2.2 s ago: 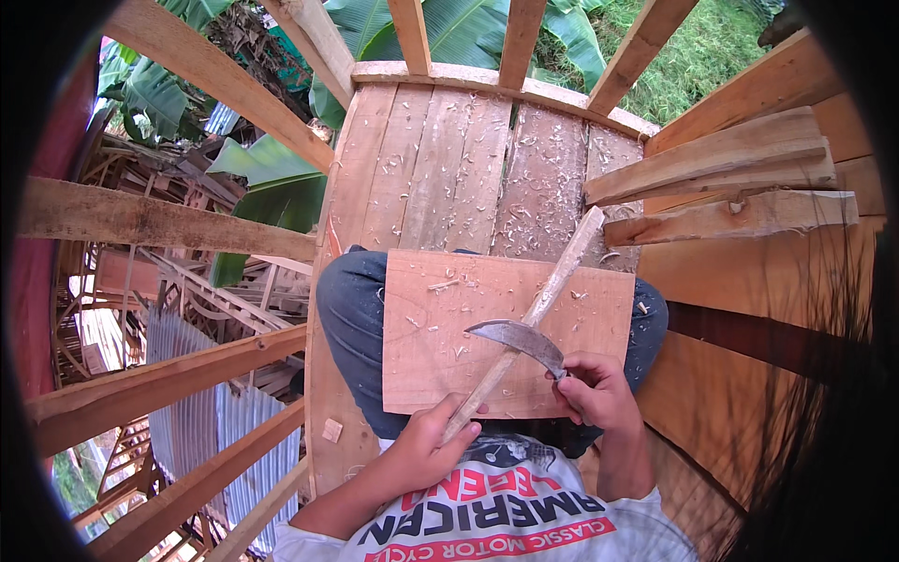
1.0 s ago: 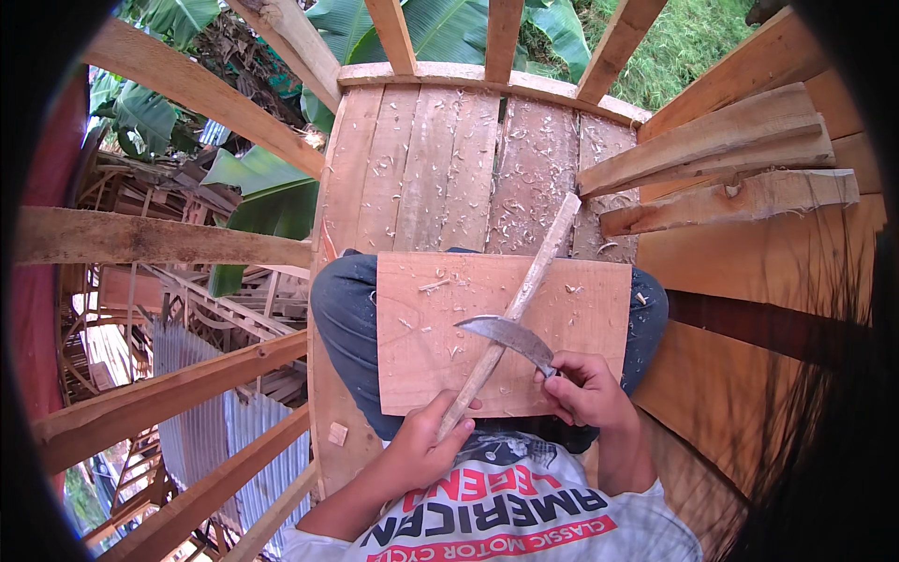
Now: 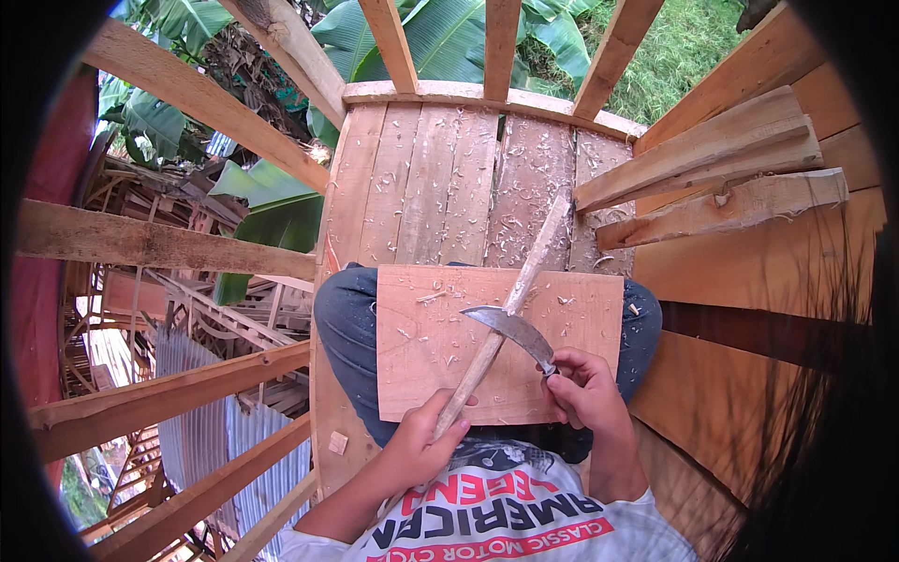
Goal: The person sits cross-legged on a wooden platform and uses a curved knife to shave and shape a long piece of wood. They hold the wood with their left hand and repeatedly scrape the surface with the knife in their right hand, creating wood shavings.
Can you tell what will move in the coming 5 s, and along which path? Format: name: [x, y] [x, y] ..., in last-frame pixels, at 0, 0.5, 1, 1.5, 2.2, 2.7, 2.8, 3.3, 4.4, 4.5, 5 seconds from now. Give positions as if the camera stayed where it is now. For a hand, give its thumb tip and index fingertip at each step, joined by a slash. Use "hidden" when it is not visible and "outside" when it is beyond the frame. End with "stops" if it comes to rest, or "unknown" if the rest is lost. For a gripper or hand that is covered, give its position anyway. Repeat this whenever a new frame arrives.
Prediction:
curved knife with wooden handle: [527, 337] [596, 317] [546, 317] [548, 312] [525, 348] [559, 307] [527, 336] [549, 301] [564, 315] [570, 312] [524, 342]
long tapered piece of wood: [507, 313] [540, 291] [540, 294] [535, 286] [526, 298] [522, 303] [521, 299] [523, 291] [538, 313] [539, 317] [506, 327]
left hand: [465, 422]/[471, 403] [482, 409]/[492, 386] [486, 407]/[493, 381] [484, 405]/[490, 380] [483, 410]/[484, 379] [478, 410]/[481, 381] [478, 411]/[480, 382] [482, 406]/[486, 377] [483, 419]/[486, 391] [482, 418]/[483, 390] [467, 423]/[475, 409]
right hand: [549, 381]/[541, 372] [568, 366]/[574, 349] [564, 374]/[549, 356] [565, 371]/[551, 353] [566, 374]/[552, 352] [560, 374]/[548, 355] [559, 375]/[547, 356] [554, 361]/[549, 341] [583, 365]/[569, 353] [594, 348]/[581, 339] [550, 388]/[552, 366]

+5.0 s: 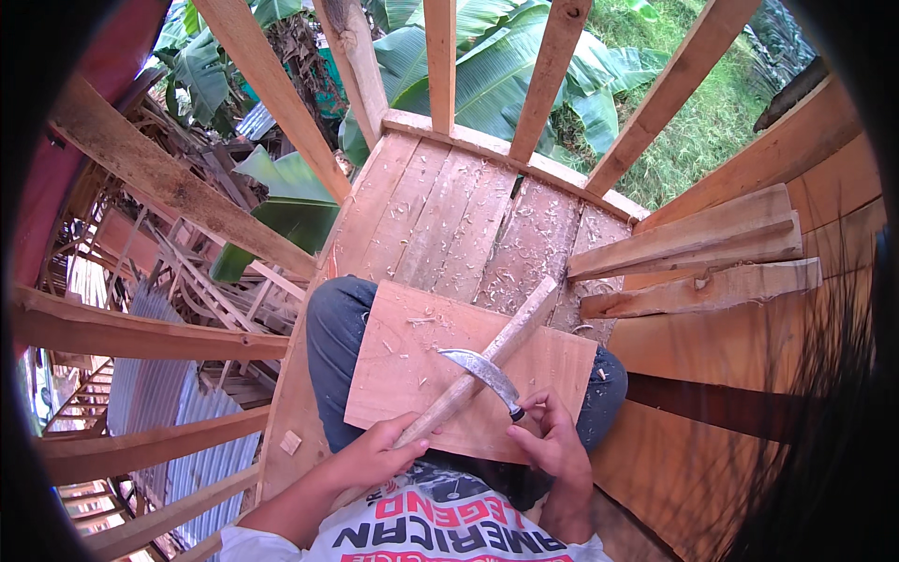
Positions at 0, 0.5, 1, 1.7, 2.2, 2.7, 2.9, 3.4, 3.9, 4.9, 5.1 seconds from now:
curved knife with wooden handle: [497, 382] [483, 407] [543, 370] [539, 367] [541, 366] [514, 368] [516, 361] [481, 394] [501, 382] [522, 374] [526, 372]
long tapered piece of wood: [483, 365] [483, 382] [487, 398] [487, 400] [486, 399] [478, 397] [479, 398] [480, 400] stops
left hand: [428, 445]/[438, 435] [423, 457]/[427, 463] [426, 467]/[427, 477] [424, 467]/[424, 481] [421, 468]/[419, 483] [417, 466]/[413, 482] stops
right hand: [513, 429]/[519, 410] [494, 434]/[507, 426] [541, 392]/[567, 406] [530, 385]/[569, 395] [530, 388]/[566, 399] [507, 392]/[545, 401] [508, 390]/[547, 397] [501, 437]/[503, 425] [527, 419]/[517, 416] [517, 434]/[514, 425] [515, 438]/[512, 431]

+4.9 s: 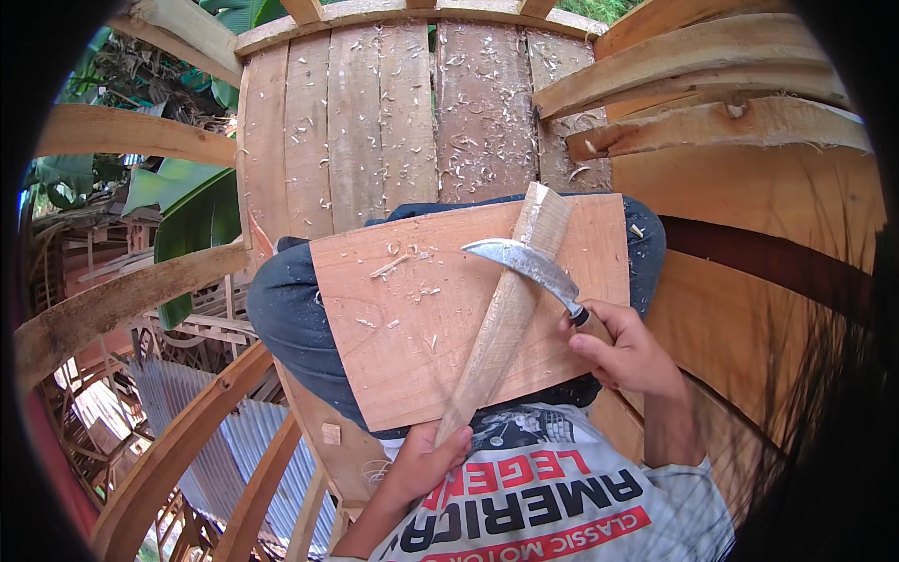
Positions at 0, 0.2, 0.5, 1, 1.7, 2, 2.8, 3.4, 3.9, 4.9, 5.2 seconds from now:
curved knife with wooden handle: [545, 271] [548, 267] [513, 350] [550, 266] [548, 260] [511, 350] [560, 258] [618, 230] [534, 293] [550, 282] [519, 354]
right hand: [568, 353]/[558, 339] [567, 358]/[558, 346] [560, 373]/[551, 357] [579, 330]/[575, 316] [558, 362]/[555, 340] [560, 372]/[552, 344] [581, 317]/[583, 308] [612, 292]/[615, 278] [591, 327]/[590, 310] [587, 346]/[575, 345] [589, 343]/[575, 337]

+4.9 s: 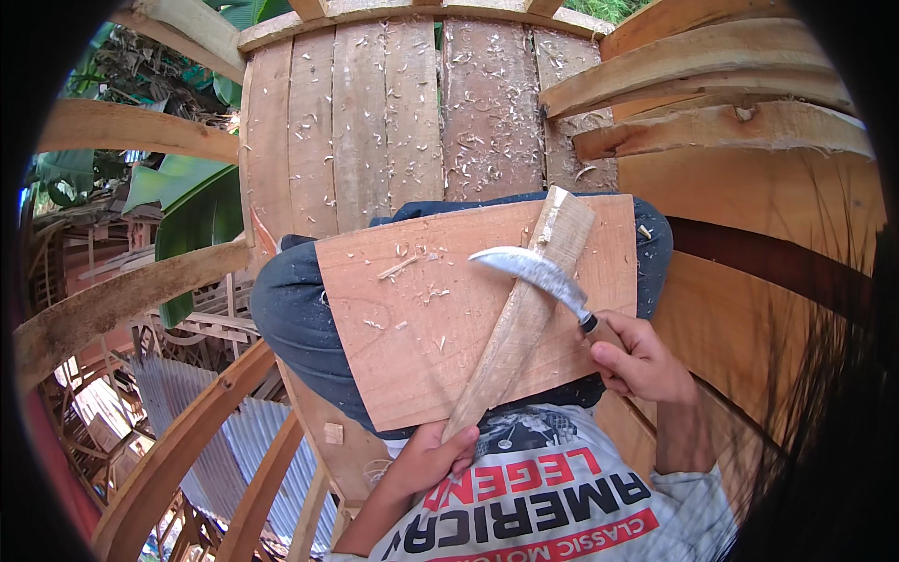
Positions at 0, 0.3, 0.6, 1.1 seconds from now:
curved knife with wooden handle: [555, 281] [525, 353] [570, 255] [546, 287]
right hand: [592, 345]/[580, 343] [595, 342]/[580, 336] [598, 315]/[596, 305] [604, 315]/[600, 317]

